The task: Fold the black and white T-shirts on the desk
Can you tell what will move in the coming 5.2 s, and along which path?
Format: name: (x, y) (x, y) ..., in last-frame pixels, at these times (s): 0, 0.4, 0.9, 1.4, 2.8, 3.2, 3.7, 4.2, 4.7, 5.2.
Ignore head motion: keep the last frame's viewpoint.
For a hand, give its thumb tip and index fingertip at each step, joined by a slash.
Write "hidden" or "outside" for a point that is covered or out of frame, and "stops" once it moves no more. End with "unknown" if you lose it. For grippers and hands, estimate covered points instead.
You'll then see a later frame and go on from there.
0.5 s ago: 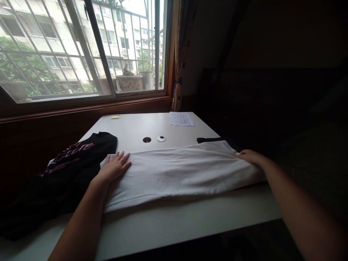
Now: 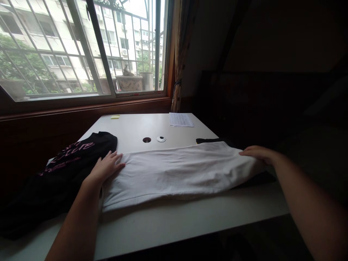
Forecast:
white T-shirt (flat, folded): (179, 173) (173, 172) (153, 179) (151, 175) (159, 176) (162, 178) (162, 177) (162, 177) (164, 177) (166, 177)
left hand: (124, 163)/(122, 156) (124, 157)/(125, 153) (127, 152)/(130, 152) (133, 158)/(134, 155) (141, 167)/(145, 163) (145, 168)/(149, 165) (144, 167)/(147, 164) (143, 167)/(147, 164) (147, 159)/(147, 155) (158, 152)/(155, 150)
right hand: (241, 152)/(242, 155) (217, 138)/(215, 133) (156, 157)/(153, 149) (171, 175)/(167, 166) (205, 175)/(197, 168) (191, 182)/(189, 180) (165, 204)/(165, 201) (167, 204)/(168, 206) (165, 208)/(165, 204) (168, 204)/(167, 204)

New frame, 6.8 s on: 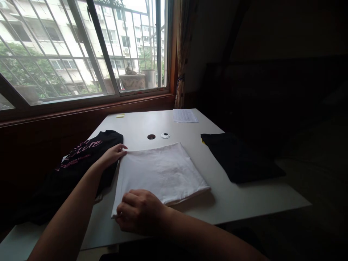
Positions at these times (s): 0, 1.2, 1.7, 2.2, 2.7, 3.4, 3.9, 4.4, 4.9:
white T-shirt (flat, folded): (159, 176) (160, 182) (161, 183) (166, 179) (160, 175) (160, 175) (160, 175) (159, 179) (163, 179)
left hand: (129, 152)/(127, 150) (160, 162)/(162, 154) (178, 160)/(182, 152) (186, 153)/(187, 145) (183, 149)/(184, 142) (182, 216)/(193, 192) (150, 218)/(159, 197) (124, 212)/(136, 204) (137, 214)/(146, 210)
right hand: (115, 221)/(122, 215) (189, 186)/(180, 172) (196, 203)/(184, 187) (201, 211)/(187, 191) (209, 208)/(195, 197) (208, 184)/(201, 185) (208, 185)/(201, 186) (205, 197)/(201, 191) (211, 181)/(204, 178)

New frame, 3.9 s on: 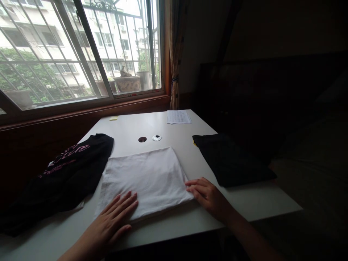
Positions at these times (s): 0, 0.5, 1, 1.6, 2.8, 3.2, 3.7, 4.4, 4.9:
white T-shirt (flat, folded): (143, 183) (142, 185) (145, 184) (152, 193) (148, 197) (150, 200) (156, 197) (170, 192) (170, 191)
left hand: (130, 227)/(139, 204) (102, 221)/(116, 212) (114, 223)/(125, 219) (128, 215)/(134, 207) (105, 209)/(108, 191) (110, 222)/(114, 198) (123, 233)/(129, 224) (132, 222)/(140, 210) (136, 164)/(134, 158)
right hand: (192, 190)/(186, 192) (190, 203)/(185, 196) (198, 185)/(191, 182) (193, 185)/(188, 179) (188, 191)/(184, 176) (184, 202)/(181, 183) (183, 199)/(183, 197) (196, 186)/(197, 169) (198, 192)/(195, 177)

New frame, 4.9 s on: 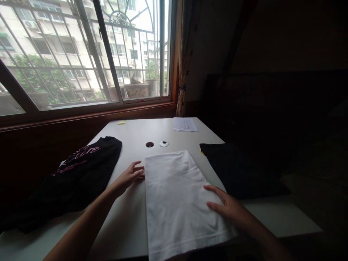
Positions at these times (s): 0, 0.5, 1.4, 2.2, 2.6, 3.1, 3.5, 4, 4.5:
white T-shirt (flat, folded): (179, 199) (181, 199) (219, 168) (243, 174) (242, 174) (243, 171) stops
left hand: (146, 169)/(143, 163) (152, 159)/(149, 153) (176, 140)/(174, 136) (202, 148)/(195, 143) (204, 146)/(202, 139) (204, 144)/(200, 135) (209, 147)/(198, 140) (231, 184)/(229, 171) (226, 187)/(229, 184)
right hand: (209, 202)/(204, 187) (211, 201)/(207, 187) (250, 162)/(251, 154) (281, 177)/(282, 174) (281, 175)/(284, 171) (280, 173)/(284, 170) (279, 181)/(283, 173) (278, 184)/(284, 177) (298, 193)/(301, 189)

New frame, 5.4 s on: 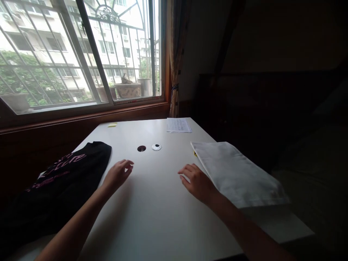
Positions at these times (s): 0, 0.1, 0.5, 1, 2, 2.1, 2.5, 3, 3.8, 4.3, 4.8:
black T-shirt with pink print: (57, 190) (57, 190) (57, 190) (48, 195) (49, 195) (50, 195) (55, 192) (84, 193) (96, 196) (128, 196) (126, 199)
crumpled white T-shirt: hidden hidden hidden hidden hidden hidden hidden (45, 189) (52, 187) stops
left hand: (132, 168)/(134, 167) (119, 167)/(118, 165) (103, 171)/(101, 172) (104, 170)/(102, 173) (108, 167)/(106, 169) (107, 166)/(105, 168) (113, 165)/(113, 166) (149, 211)/(149, 210) (145, 196)/(150, 195) (100, 168)/(100, 166) (130, 182)/(135, 180)
right hand: (182, 176)/(177, 175) (172, 180)/(167, 179) (168, 182)/(164, 183) (170, 180)/(166, 180) (170, 180)/(166, 180) (170, 180)/(166, 180) (170, 181)/(165, 180) (166, 179)/(163, 178) (171, 180)/(164, 176) (185, 167)/(181, 162) (160, 193)/(165, 163)

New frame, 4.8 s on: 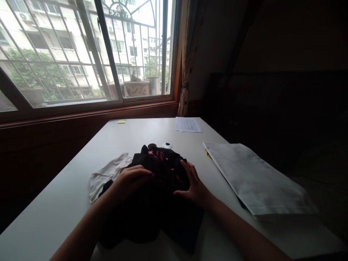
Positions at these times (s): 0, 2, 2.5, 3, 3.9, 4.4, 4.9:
black T-shirt with pink print: (154, 196) hidden (195, 199) (192, 188) (173, 191) (176, 192) (160, 201)
crumpled white T-shirt: (106, 176) (78, 184) (73, 185) stops
left hand: (149, 178)/(154, 177) (98, 163)/(99, 156) (170, 173)/(172, 162) (116, 146)/(112, 141) (136, 172)/(134, 167) (119, 165)/(116, 167) (72, 165)/(70, 161)

